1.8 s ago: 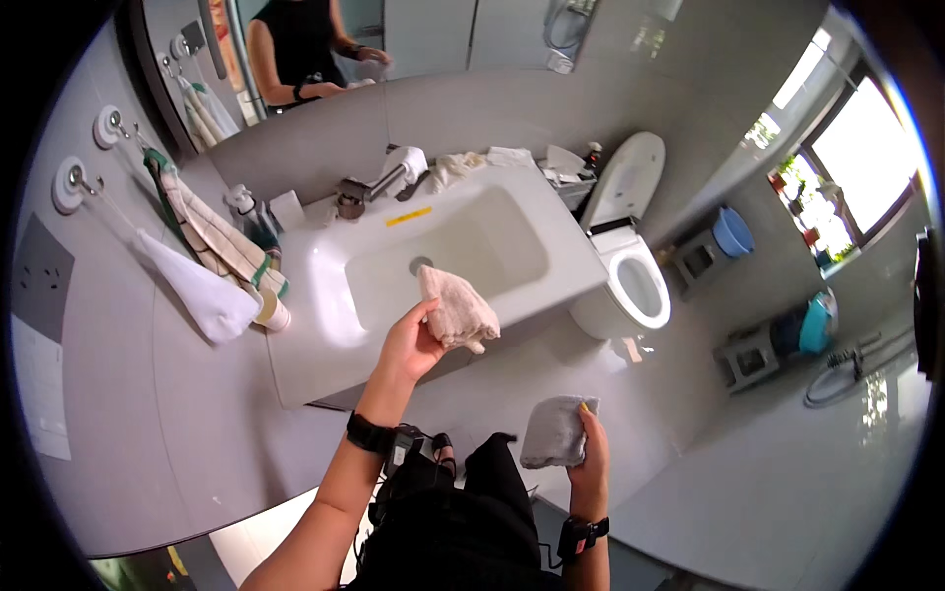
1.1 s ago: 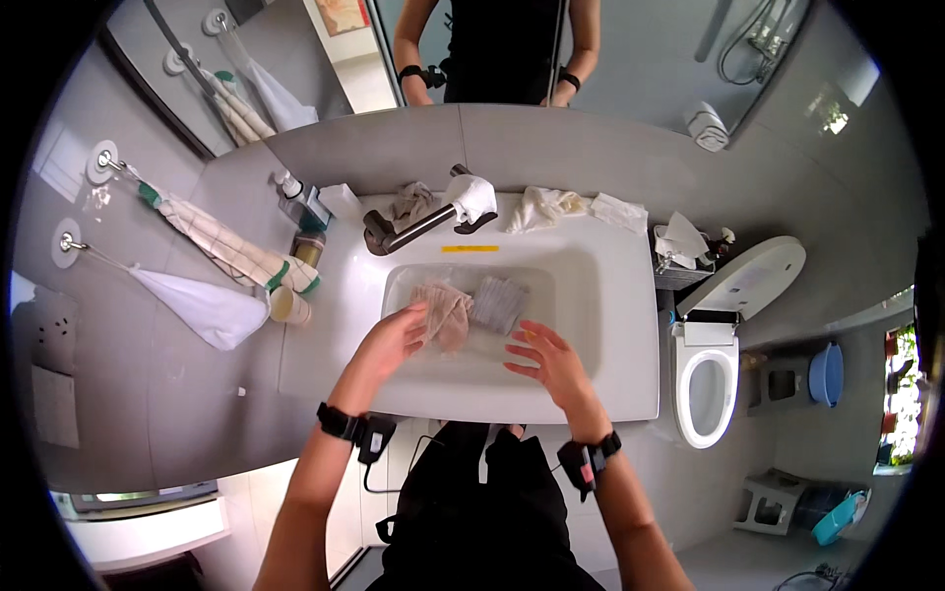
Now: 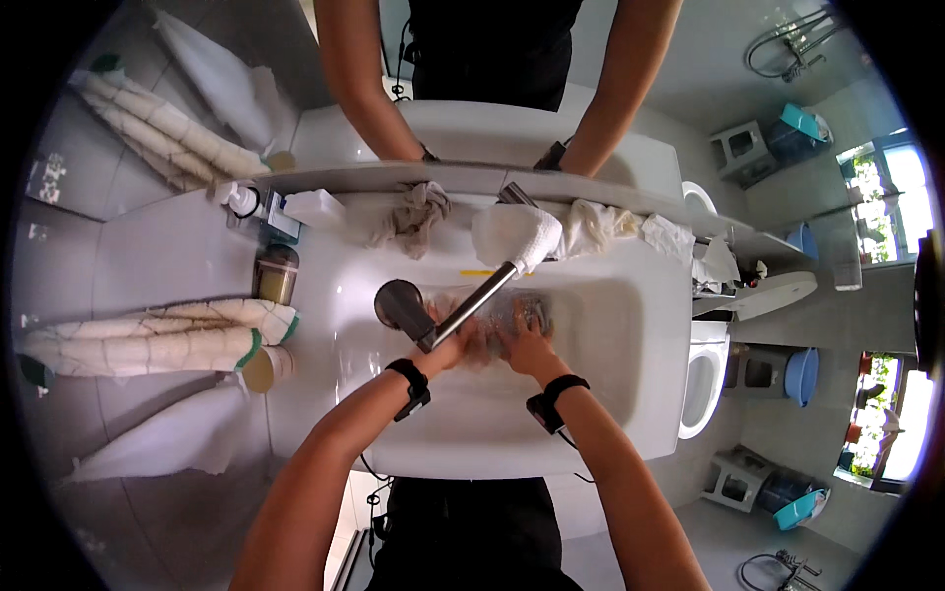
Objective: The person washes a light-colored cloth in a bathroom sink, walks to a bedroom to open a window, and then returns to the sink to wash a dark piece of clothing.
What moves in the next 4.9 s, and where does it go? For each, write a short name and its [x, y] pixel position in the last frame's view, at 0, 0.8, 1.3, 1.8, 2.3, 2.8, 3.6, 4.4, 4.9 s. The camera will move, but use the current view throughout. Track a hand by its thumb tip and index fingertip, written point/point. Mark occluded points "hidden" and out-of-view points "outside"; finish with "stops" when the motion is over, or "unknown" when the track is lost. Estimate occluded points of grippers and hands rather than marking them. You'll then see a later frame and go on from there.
light pink cloth: [467, 334] [492, 354] [461, 341] [451, 353] [465, 345] [476, 394] [429, 348] [468, 357] [454, 358]
light pink cloth: hidden hidden hidden hidden hidden hidden hidden [558, 319] [523, 319]
gray cloth: [523, 316] [540, 350] [540, 327] stops
left hand: [457, 333]/[466, 316] [449, 329]/[446, 316] [424, 328]/[429, 321] [439, 327]/[449, 323] [467, 315]/[481, 318] [486, 338]/[499, 345] [417, 344]/[420, 335] [471, 333]/[470, 338] [440, 339]/[439, 342]
right hand: [514, 352]/[498, 324] [556, 335]/[559, 324] [488, 335]/[476, 314] [476, 339]/[471, 324] [477, 338]/[485, 324] [486, 338]/[487, 334] [467, 339]/[470, 331] [570, 301]/[556, 290] [499, 343]/[503, 333]

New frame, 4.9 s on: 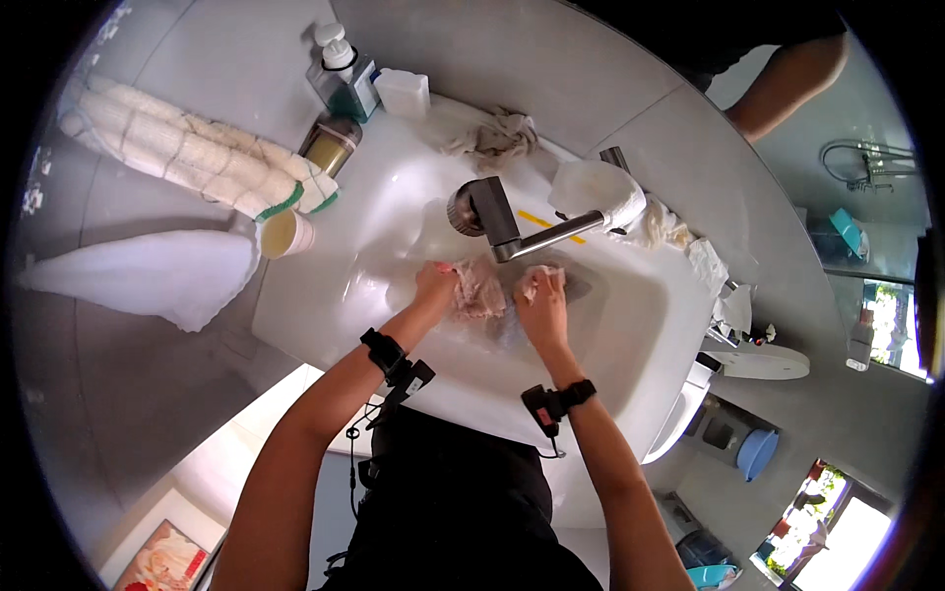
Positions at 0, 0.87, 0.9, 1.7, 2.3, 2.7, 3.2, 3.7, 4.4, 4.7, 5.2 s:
light pink cloth: [475, 291] [474, 294] [473, 294] [486, 281] [503, 277] [492, 272] stops
gray cloth: [512, 322] [512, 322] [512, 322] [512, 322] [512, 322] [523, 329] [531, 319] [499, 315] [502, 328] [511, 332] [547, 342]
left hand: [455, 272]/[453, 275] [468, 292]/[470, 290] [471, 295]/[472, 293] [440, 245]/[440, 246] [469, 280]/[476, 275] [482, 302]/[485, 289] [508, 304]/[501, 293] [492, 284]/[498, 282] [507, 310]/[507, 311] [506, 296]/[502, 302] [494, 272]/[484, 274]
right hand: [518, 294]/[525, 286] [480, 301]/[486, 293] [485, 301]/[489, 294] [537, 277]/[532, 265] [550, 301]/[548, 282] [548, 322]/[550, 313] [546, 301]/[545, 295] [514, 313]/[517, 305] [521, 313]/[516, 310] [536, 323]/[534, 316] [609, 319]/[603, 310]

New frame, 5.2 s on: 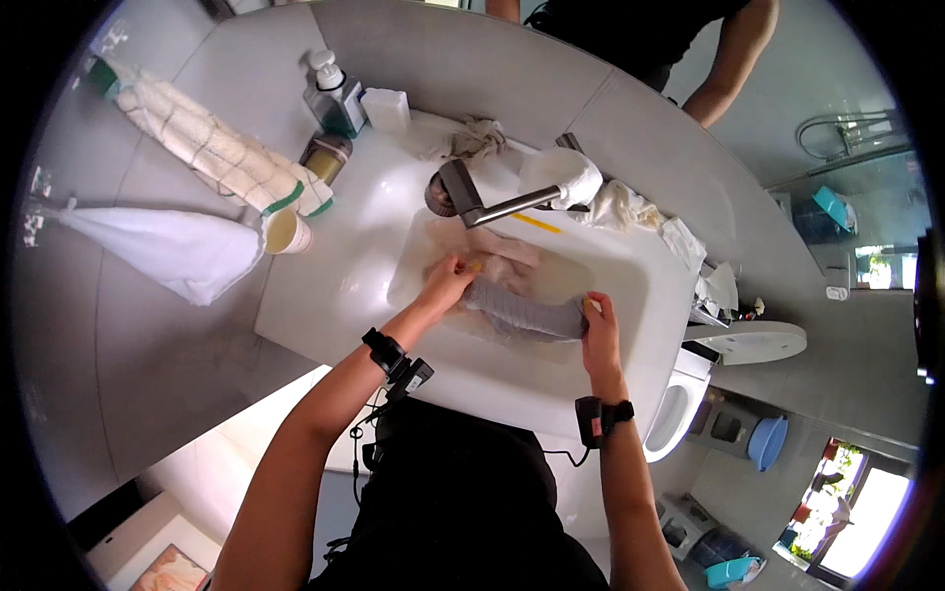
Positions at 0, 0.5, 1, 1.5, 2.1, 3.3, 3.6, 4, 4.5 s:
light pink cloth: [484, 256] [484, 256] [484, 256] [484, 256] [484, 256] [467, 271] [480, 275] [462, 262] [457, 273]
light pink cloth: hidden hidden hidden hidden hidden hidden hidden [497, 267] [529, 285]
gray cloth: [524, 313] [549, 309] [536, 304] [556, 321] [547, 339] [524, 325] stops
left hand: [477, 265]/[469, 270] [516, 316]/[514, 310] [511, 305]/[501, 295] [540, 297]/[542, 293] [542, 296]/[553, 299] [453, 257]/[436, 254] [471, 262]/[462, 264] [464, 245]/[461, 251] [445, 253]/[449, 262]
right hand: [589, 300]/[584, 293] [563, 316]/[565, 297] [540, 321]/[533, 296] [544, 301]/[542, 295] [542, 301]/[548, 296] [521, 298]/[521, 294] [521, 313]/[520, 309] [517, 295]/[511, 283] [502, 304]/[501, 278]

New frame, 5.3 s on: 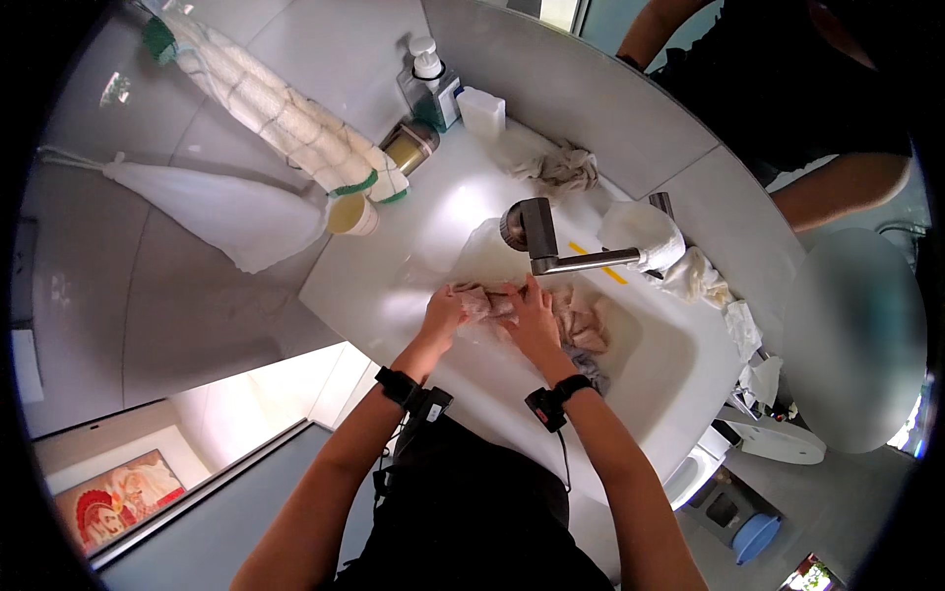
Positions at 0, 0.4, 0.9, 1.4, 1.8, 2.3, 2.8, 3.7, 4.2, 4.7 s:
light pink cloth: [484, 303] [495, 304] [521, 308] [536, 307] [526, 309] [494, 301] [507, 316] [532, 331] [499, 299] [507, 307]
left hand: [464, 295]/[469, 287] [475, 289]/[486, 288] [517, 283]/[532, 296] [543, 304]/[554, 308] [520, 302]/[528, 309] [485, 296]/[484, 287] [499, 289]/[512, 302] [546, 310]/[553, 317] [486, 291]/[484, 285] [494, 292]/[503, 290]
right hand: [512, 318]/[512, 284] [523, 322]/[519, 292] [511, 312]/[518, 303] [533, 303]/[543, 298] [535, 284]/[543, 288] [524, 312]/[508, 287] [517, 308]/[515, 313] [536, 306]/[542, 309] [524, 303]/[520, 281] [524, 307]/[525, 293]

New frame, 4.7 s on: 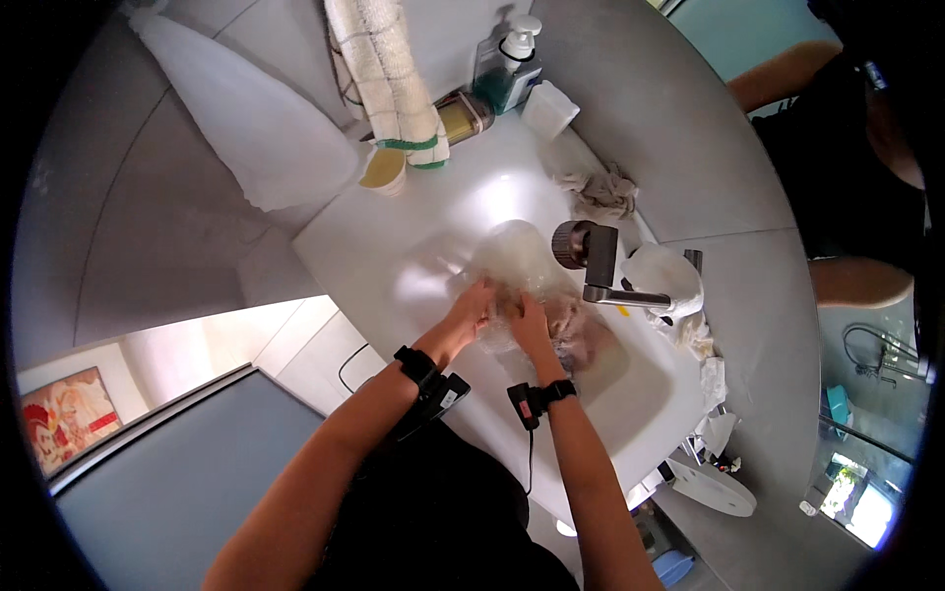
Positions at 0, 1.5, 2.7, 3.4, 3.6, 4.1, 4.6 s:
light pink cloth: [503, 306] [525, 334] [542, 313] [520, 304] [510, 294] [511, 297] [512, 286]
gray cloth: [567, 369] [567, 369] [567, 369] [567, 369] [567, 369] [567, 369] [616, 344]
left hand: [491, 287]/[499, 287] [532, 316]/[540, 329] [523, 298]/[524, 299] [475, 269]/[481, 262] [478, 274]/[485, 265] [491, 297]/[498, 280] [505, 306]/[510, 297]
right hand: [515, 309]/[518, 295] [527, 322]/[538, 316] [570, 312]/[564, 310] [569, 315]/[576, 289] [537, 317]/[538, 290] [515, 327]/[515, 298] [561, 335]/[571, 331]

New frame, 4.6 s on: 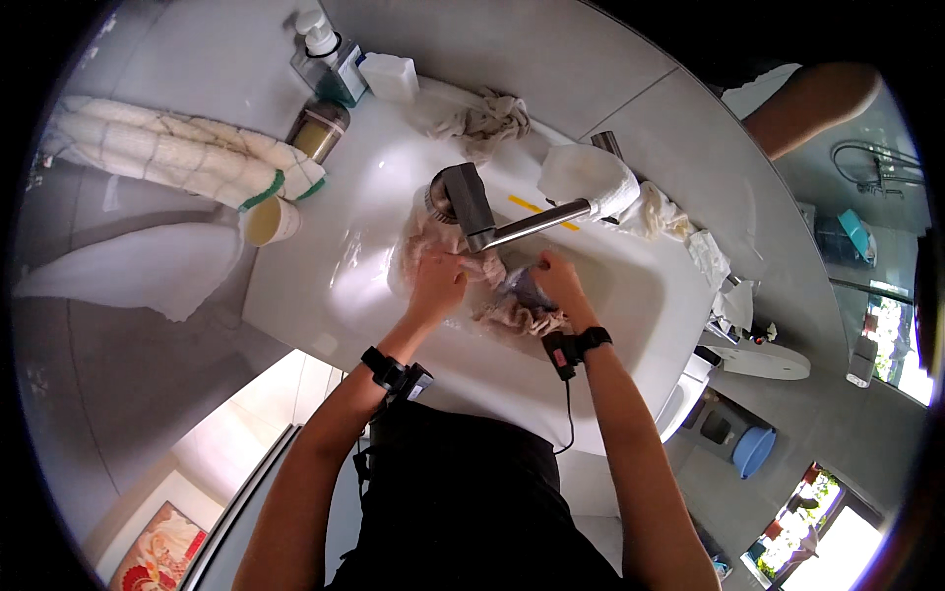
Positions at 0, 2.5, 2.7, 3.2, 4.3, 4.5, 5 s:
gray cloth: [526, 287] [660, 474] [657, 508] hidden [559, 453] [560, 468] [550, 435]
left hand: [458, 274]/[461, 262] [497, 326]/[540, 311] [510, 310]/[542, 301] [497, 297]/[491, 291] [505, 355]/[490, 353] [506, 358]/[487, 353] [499, 326]/[485, 312]
right hand: [531, 274]/[539, 266] [505, 332]/[509, 329] [494, 334]/[509, 331] [497, 317]/[509, 311] [498, 321]/[502, 314] [497, 321]/[501, 318] [530, 316]/[536, 302]

